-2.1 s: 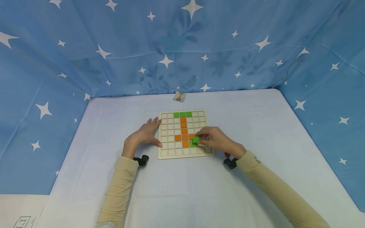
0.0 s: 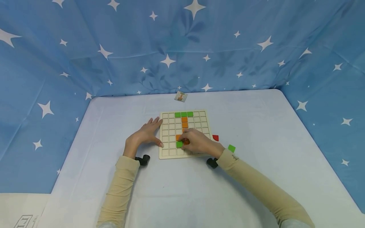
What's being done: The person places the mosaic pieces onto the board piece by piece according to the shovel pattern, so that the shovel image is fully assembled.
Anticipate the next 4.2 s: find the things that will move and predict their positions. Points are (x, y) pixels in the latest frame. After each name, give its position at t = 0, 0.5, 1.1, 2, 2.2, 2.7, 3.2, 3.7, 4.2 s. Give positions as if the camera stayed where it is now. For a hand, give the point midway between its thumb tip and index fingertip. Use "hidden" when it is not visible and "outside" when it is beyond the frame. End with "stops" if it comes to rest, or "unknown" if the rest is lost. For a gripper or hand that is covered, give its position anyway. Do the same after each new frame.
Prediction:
right hand: (182, 146) (185, 145) (200, 143) (222, 144) (225, 145) (232, 148) (234, 149) (235, 149) (232, 145)

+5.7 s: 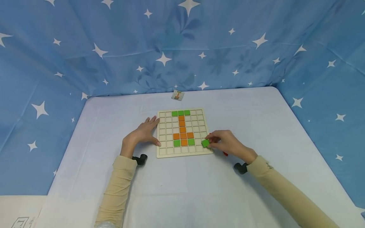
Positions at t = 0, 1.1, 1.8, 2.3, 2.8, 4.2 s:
green square tile: (205, 143) (187, 148) stops
right hand: (210, 144) (191, 151) (188, 151) (190, 150) (199, 145) (217, 137)

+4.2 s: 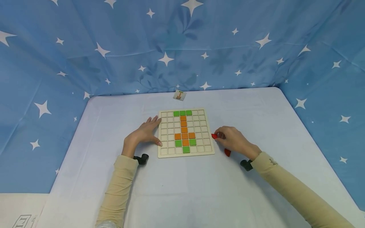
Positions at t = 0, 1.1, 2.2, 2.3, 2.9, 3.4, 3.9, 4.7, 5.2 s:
red quarter-circle tile: (214, 136) (214, 135) (205, 135) (203, 135) (194, 138) (186, 145) (180, 149) stops
right hand: (219, 138) (217, 138) (206, 136) (204, 136) (195, 139) (187, 144) (180, 148) stops

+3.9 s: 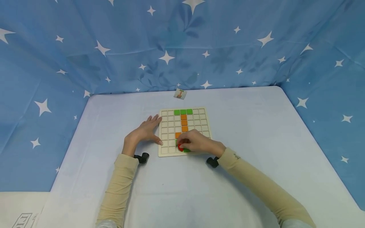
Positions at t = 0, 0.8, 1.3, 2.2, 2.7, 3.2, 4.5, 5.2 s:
red quarter-circle tile: (228, 153) (228, 153) (228, 153) (228, 153) (228, 153) (228, 153) (229, 150) (223, 146)
right hand: (181, 147) (179, 149) (182, 147) (201, 145) (212, 145) (221, 147) (231, 153) (223, 148)

